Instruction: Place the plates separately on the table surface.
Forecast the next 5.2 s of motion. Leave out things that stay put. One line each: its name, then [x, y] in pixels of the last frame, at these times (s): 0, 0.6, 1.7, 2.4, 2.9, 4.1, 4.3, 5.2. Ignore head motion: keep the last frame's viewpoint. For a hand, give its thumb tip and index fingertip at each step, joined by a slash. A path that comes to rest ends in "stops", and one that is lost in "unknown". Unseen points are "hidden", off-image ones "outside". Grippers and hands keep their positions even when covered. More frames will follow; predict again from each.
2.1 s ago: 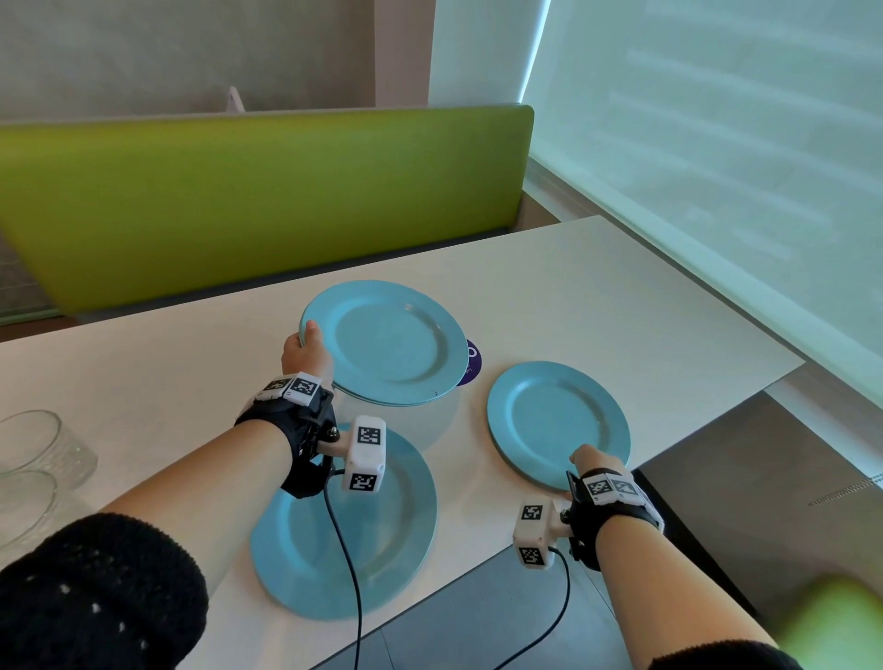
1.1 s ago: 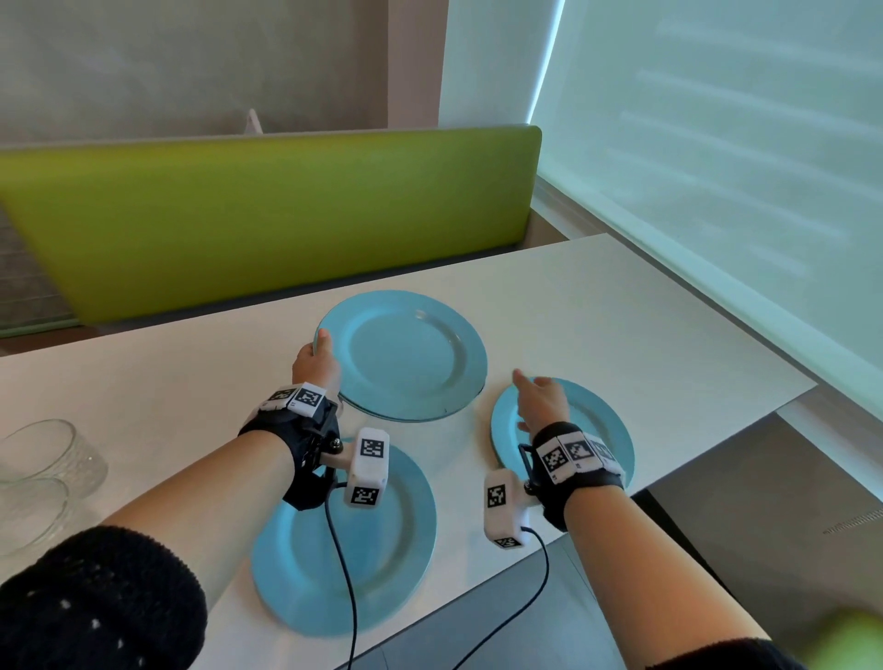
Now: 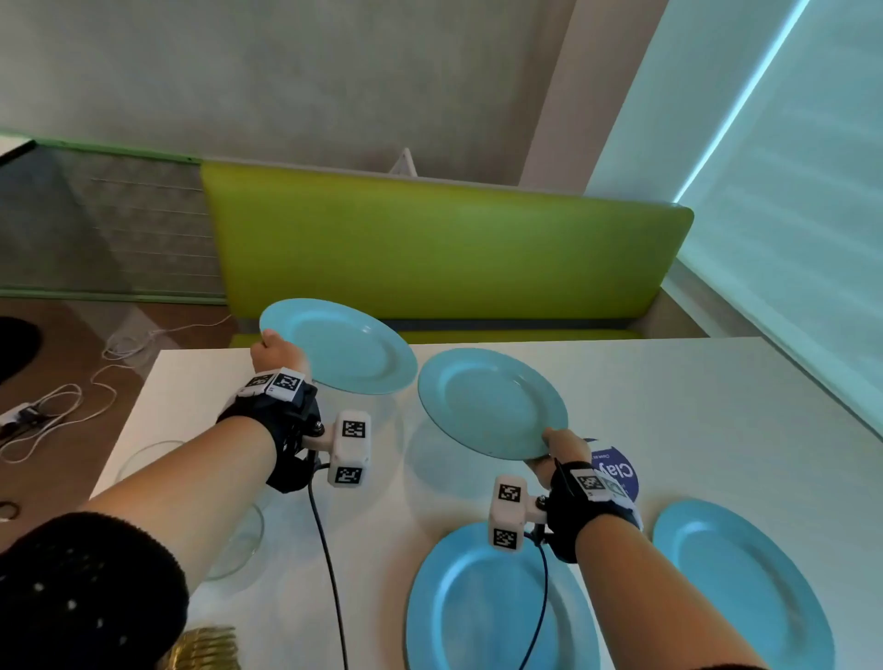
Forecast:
blue plate: [493, 402] [458, 413] [442, 398] stops
blue plate: [338, 345] [332, 341] [349, 339] [566, 382] [639, 401] [628, 387] stops
left hand: [262, 331]/[268, 344] [253, 330]/[263, 344] [273, 325]/[285, 338] [463, 348]/[460, 365] [472, 356]/[471, 372] [464, 354]/[464, 368] stops
right hand: [546, 442]/[546, 432] [497, 433]/[494, 436] [472, 416]/[485, 425] [610, 419]/[600, 416] [663, 435]/[657, 437] [634, 410]/[641, 423] [633, 412]/[636, 421] [631, 414]/[632, 422]

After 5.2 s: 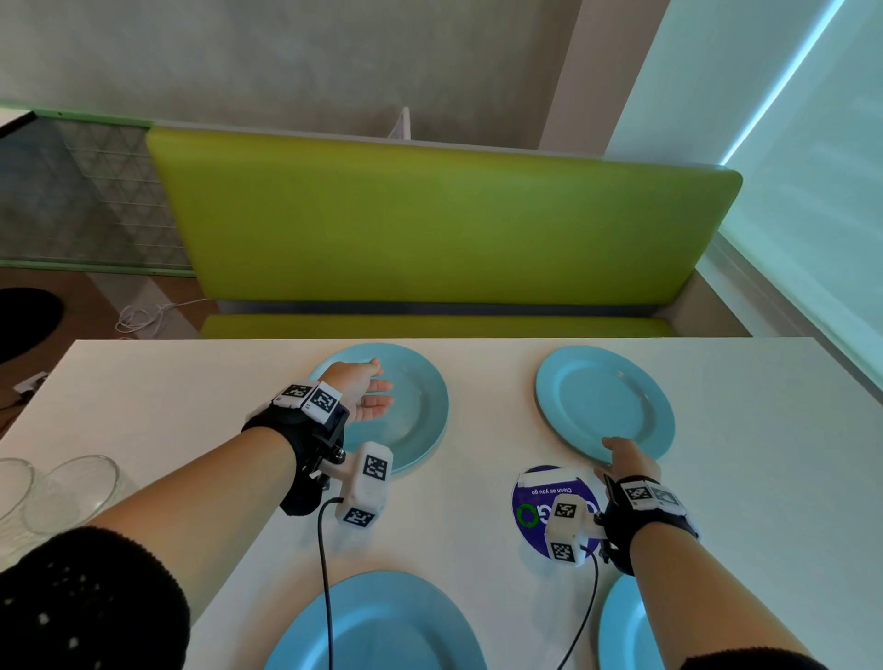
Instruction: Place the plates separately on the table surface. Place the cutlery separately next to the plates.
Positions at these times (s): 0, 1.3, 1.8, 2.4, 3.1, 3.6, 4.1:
bunch of gold cutlery: outside outside outside [84, 652] [102, 630] [250, 647] [388, 623]
left hand: [377, 360]/[385, 371] outside outside outside outside outside outside
right hand: [604, 440]/[611, 447] outside outside outside outside outside outside

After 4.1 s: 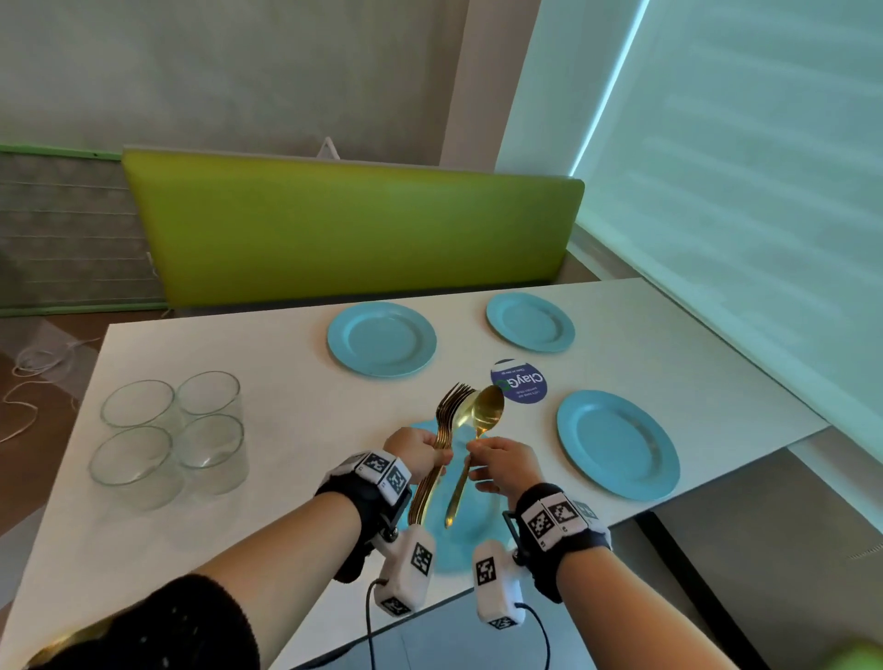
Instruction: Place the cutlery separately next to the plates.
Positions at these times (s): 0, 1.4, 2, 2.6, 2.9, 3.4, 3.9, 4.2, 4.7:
bunch of gold cutlery: [437, 448] [452, 390] [442, 387] [442, 382] [446, 382] [457, 381] [460, 389] [466, 389] [543, 380]
gold spoon: [472, 450] [512, 462] [505, 462] [504, 463] [504, 463] [508, 466] [511, 468] [520, 480] [520, 480]
left hand: [452, 452]/[448, 454] [429, 413]/[431, 417] [432, 407]/[432, 413] [435, 406]/[435, 410] [439, 406]/[438, 410] [447, 408]/[446, 409] [453, 410]/[451, 416] [459, 410]/[457, 414] [531, 415]/[532, 411]
right hand: [470, 445]/[468, 453] [507, 462]/[510, 468] [510, 462]/[509, 469] [508, 468]/[511, 475] [508, 471]/[513, 476] [506, 470]/[512, 478] [519, 473]/[517, 475] [522, 442]/[526, 448] [530, 405]/[525, 411]

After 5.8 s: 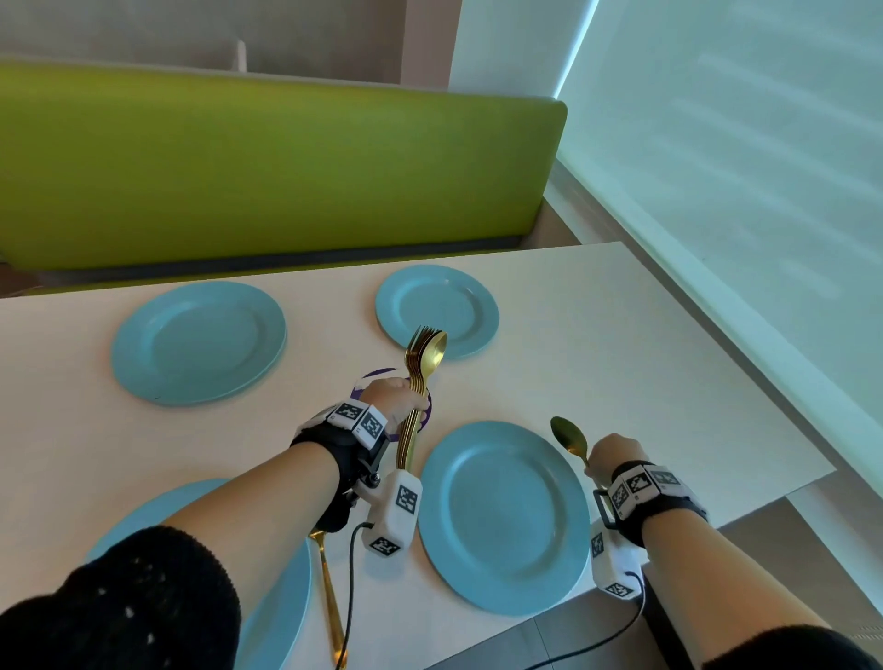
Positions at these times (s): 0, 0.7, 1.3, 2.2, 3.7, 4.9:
bunch of gold cutlery: [415, 392] [415, 395] [415, 396] [333, 420] [329, 312] [332, 318]
gold spoon: [584, 459] [568, 457] [562, 444] [587, 456] stops
gold spoon: hidden hidden hidden [352, 400] [501, 295] [489, 290]
left hand: [424, 410]/[427, 402] [427, 413]/[429, 402] [430, 413]/[427, 407] [339, 451]/[341, 449] [344, 326]/[337, 320] [344, 331]/[342, 325]
right hand: [587, 466]/[600, 473] [593, 461]/[590, 469] [569, 430]/[569, 443] [355, 426]/[347, 427] [508, 307]/[516, 315] [506, 303]/[509, 306]

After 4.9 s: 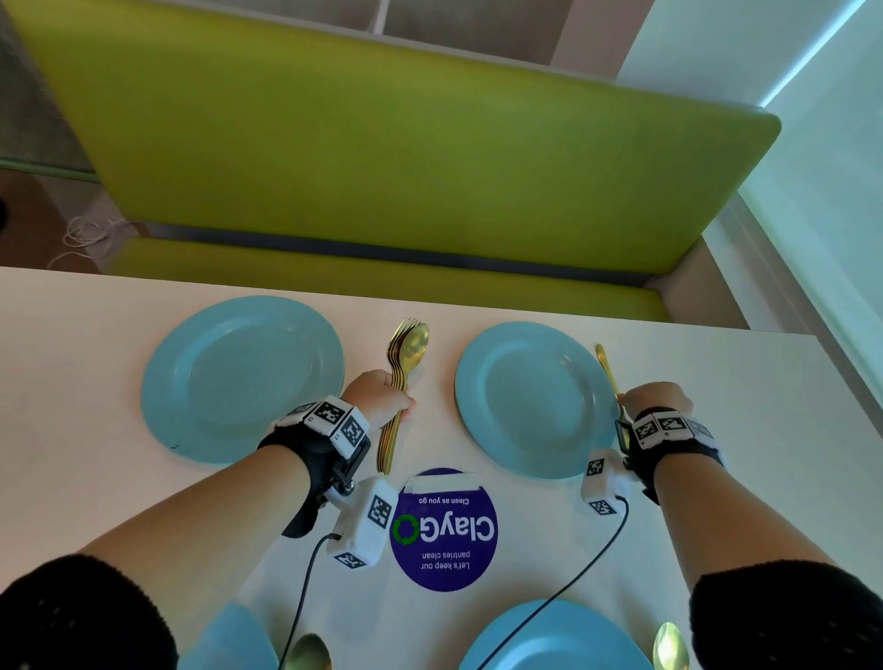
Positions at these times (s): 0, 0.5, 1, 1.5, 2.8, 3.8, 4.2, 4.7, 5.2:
bunch of gold cutlery: [397, 388] [383, 415] [238, 537] [179, 552] [211, 357] [223, 379] [242, 383] [231, 359] [230, 359]
gold spoon: [613, 385] [612, 411] stops
gold spoon: hidden [401, 417] [227, 571] [161, 592] [351, 391] [330, 387] stops
gold fork: hidden hidden hidden hidden hidden [250, 388] [254, 410] [378, 361] [423, 406]
left hand: [409, 407]/[407, 401] [398, 434]/[396, 438] [257, 559]/[248, 597] [204, 564]/[180, 609] [222, 371]/[220, 364] [238, 399]/[234, 387] [261, 408]/[264, 401] [235, 353]/[244, 353] [236, 352]/[237, 358]
right hand: [631, 407]/[637, 418] [521, 400]/[522, 399] [270, 557]/[270, 530] [213, 577]/[214, 560] [358, 385]/[367, 407] [269, 375]/[271, 365] [272, 393]/[272, 395] [388, 365]/[386, 371] [428, 401]/[443, 416]

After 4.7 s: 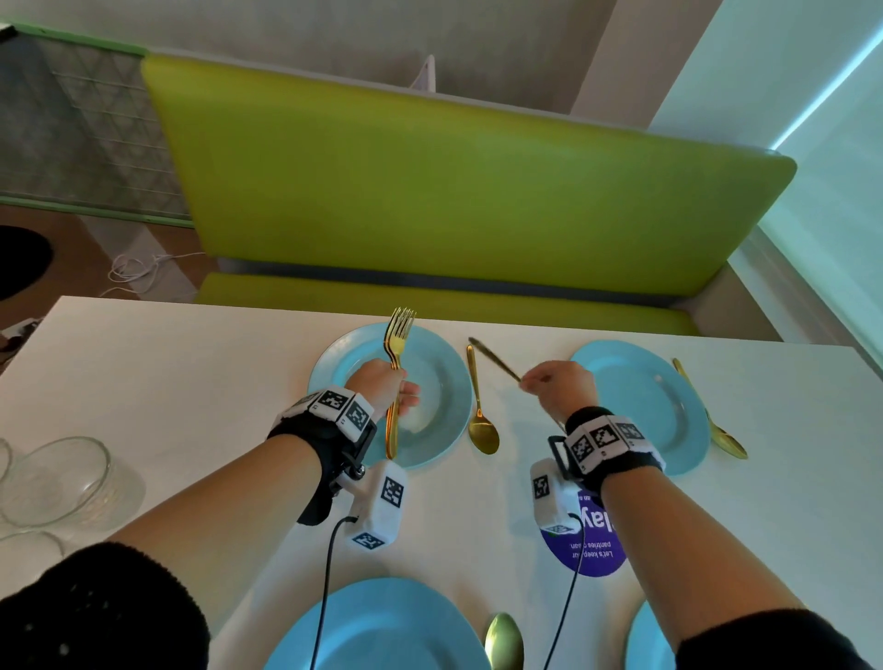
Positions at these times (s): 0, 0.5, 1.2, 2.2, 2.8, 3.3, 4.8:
bunch of gold cutlery: [395, 377] [394, 377] [394, 383] [382, 414] [191, 413] [148, 384] [171, 380]
gold fork: [516, 376] [544, 416] [553, 395] stops
gold fork: hidden hidden hidden [403, 423] [284, 468] [275, 431] [291, 401]
left hand: [398, 371]/[405, 372] [395, 371]/[404, 376] [396, 375]/[406, 380] [394, 430]/[396, 425] [197, 422]/[212, 432] [151, 381]/[164, 386] [176, 379]/[184, 376]
right hand: [524, 379]/[520, 385] [545, 411]/[563, 424] [547, 398]/[576, 408] [414, 413]/[408, 401] [311, 470]/[306, 469] [280, 436]/[278, 440] [279, 391]/[313, 404]

